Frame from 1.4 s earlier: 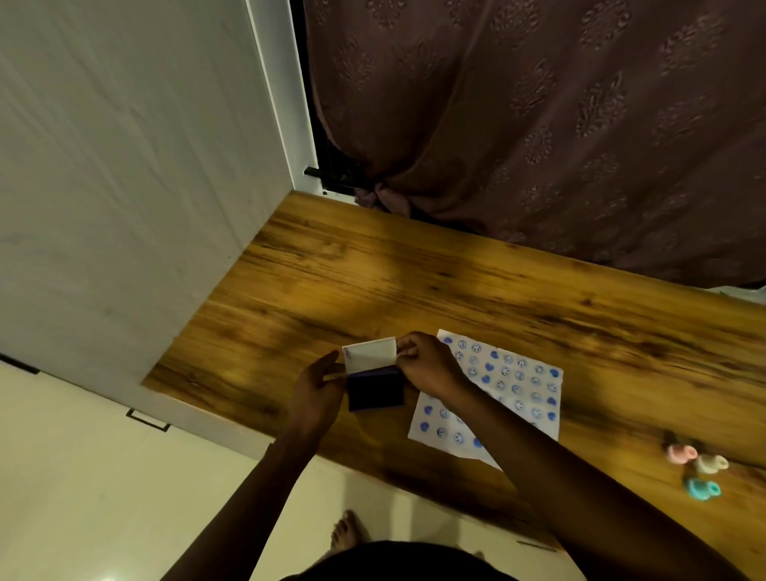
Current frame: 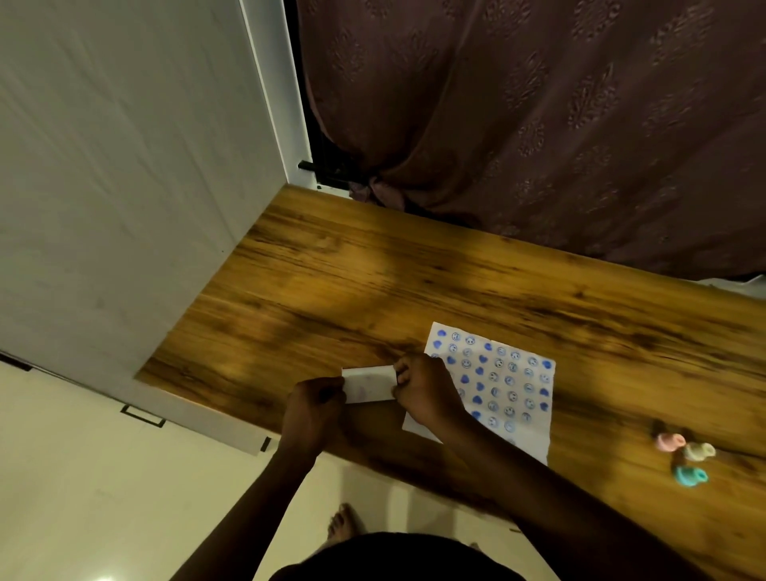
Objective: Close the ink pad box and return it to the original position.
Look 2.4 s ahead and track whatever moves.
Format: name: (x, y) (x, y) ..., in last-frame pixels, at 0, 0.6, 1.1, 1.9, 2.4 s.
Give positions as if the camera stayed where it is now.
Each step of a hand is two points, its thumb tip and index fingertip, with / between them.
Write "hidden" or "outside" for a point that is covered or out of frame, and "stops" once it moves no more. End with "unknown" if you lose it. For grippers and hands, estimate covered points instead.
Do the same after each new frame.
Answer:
ink pad box with white lid: (369, 385) (371, 382) (456, 359) (601, 413) (597, 419)
left hand: (342, 386)/(338, 376) (340, 403)/(342, 381) (427, 373)/(428, 355) (570, 413)/(570, 390) (577, 417)/(572, 395)
right hand: (395, 387)/(393, 369) (401, 389)/(395, 370) (489, 373)/(488, 353) (644, 436)/(636, 424) (641, 445)/(632, 431)

